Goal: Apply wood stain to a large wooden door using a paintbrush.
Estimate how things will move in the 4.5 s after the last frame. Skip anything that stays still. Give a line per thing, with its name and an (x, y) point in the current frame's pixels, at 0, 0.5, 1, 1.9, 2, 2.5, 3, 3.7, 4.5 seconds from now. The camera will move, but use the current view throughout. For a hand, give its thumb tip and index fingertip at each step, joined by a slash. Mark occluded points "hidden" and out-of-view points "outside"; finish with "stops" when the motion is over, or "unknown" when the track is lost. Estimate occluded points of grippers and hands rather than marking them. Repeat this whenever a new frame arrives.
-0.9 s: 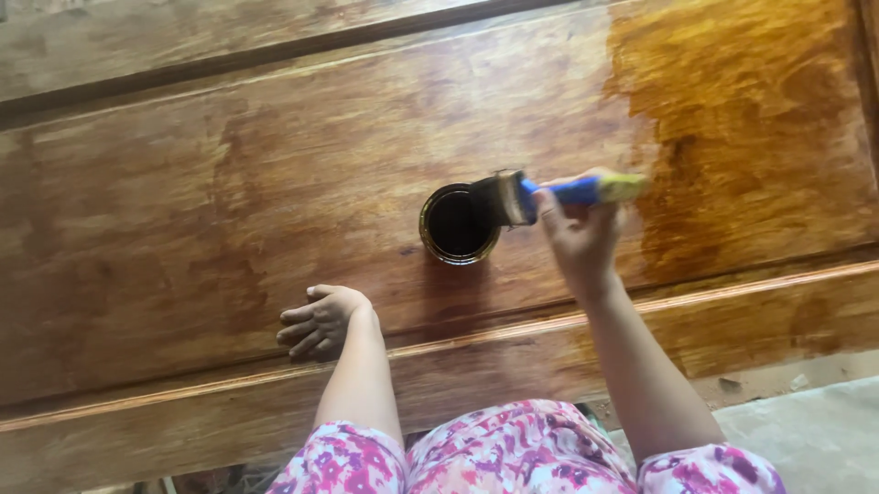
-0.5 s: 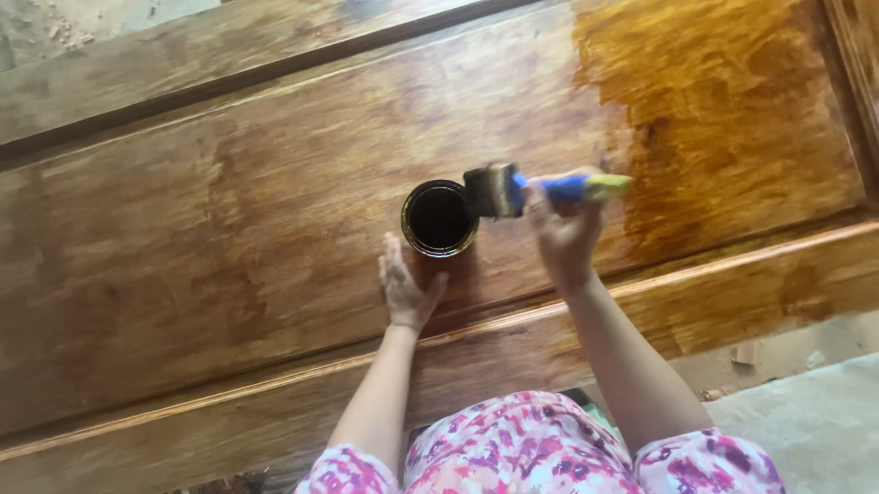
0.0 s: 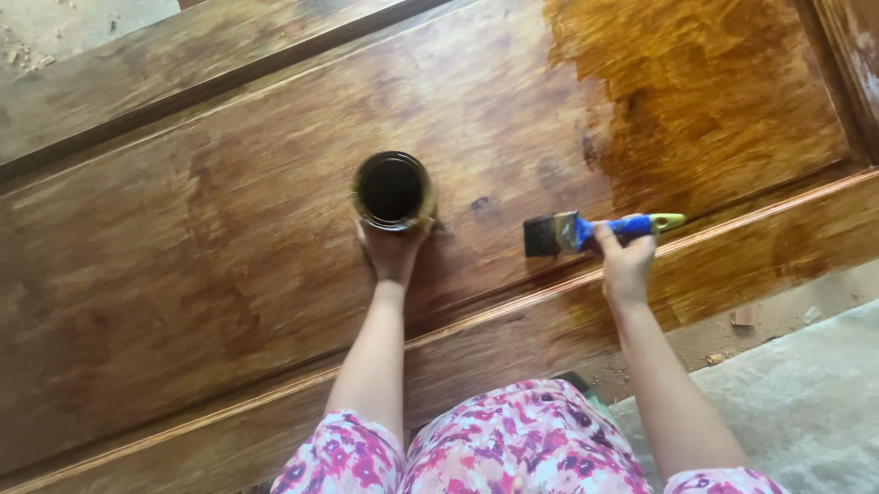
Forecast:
blue-handled paintbrush: (597, 231) (704, 211) (451, 233) (448, 178) (505, 152) (519, 82) (481, 64) (346, 37) outside
open can of wood stain: (393, 193) (344, 210) stops
left hand: (434, 221)/(379, 191) (301, 288)/(263, 299) (273, 304)/(248, 331) (261, 312)/(237, 339) (260, 312)/(235, 340) (244, 313)/(220, 341) (234, 309)/(208, 336) (233, 309)/(204, 335) (229, 305)/(201, 331)
right hand: (602, 222)/(616, 221) (698, 202)/(715, 205) (446, 238)/(455, 229) (448, 178)/(459, 167) (506, 145)/(515, 145) (512, 79)/(517, 88) (484, 54)/(492, 63) (343, 38)/(347, 22) outside

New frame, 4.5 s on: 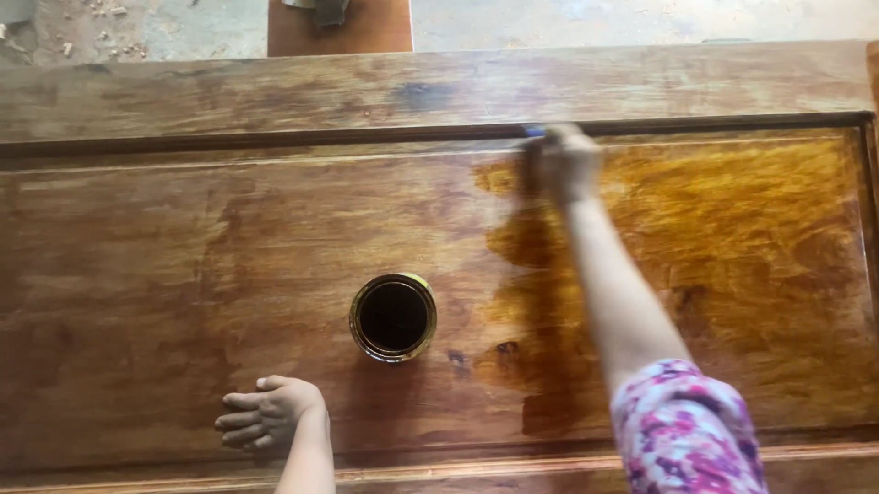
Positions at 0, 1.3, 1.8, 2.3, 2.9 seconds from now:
blue-handled paintbrush: (540, 134) (487, 141) (649, 130) (442, 159) (622, 157)
right hand: (543, 125)/(539, 128) (488, 133)/(492, 128) (648, 124)/(658, 120) (440, 156)/(456, 138) (618, 151)/(630, 148)

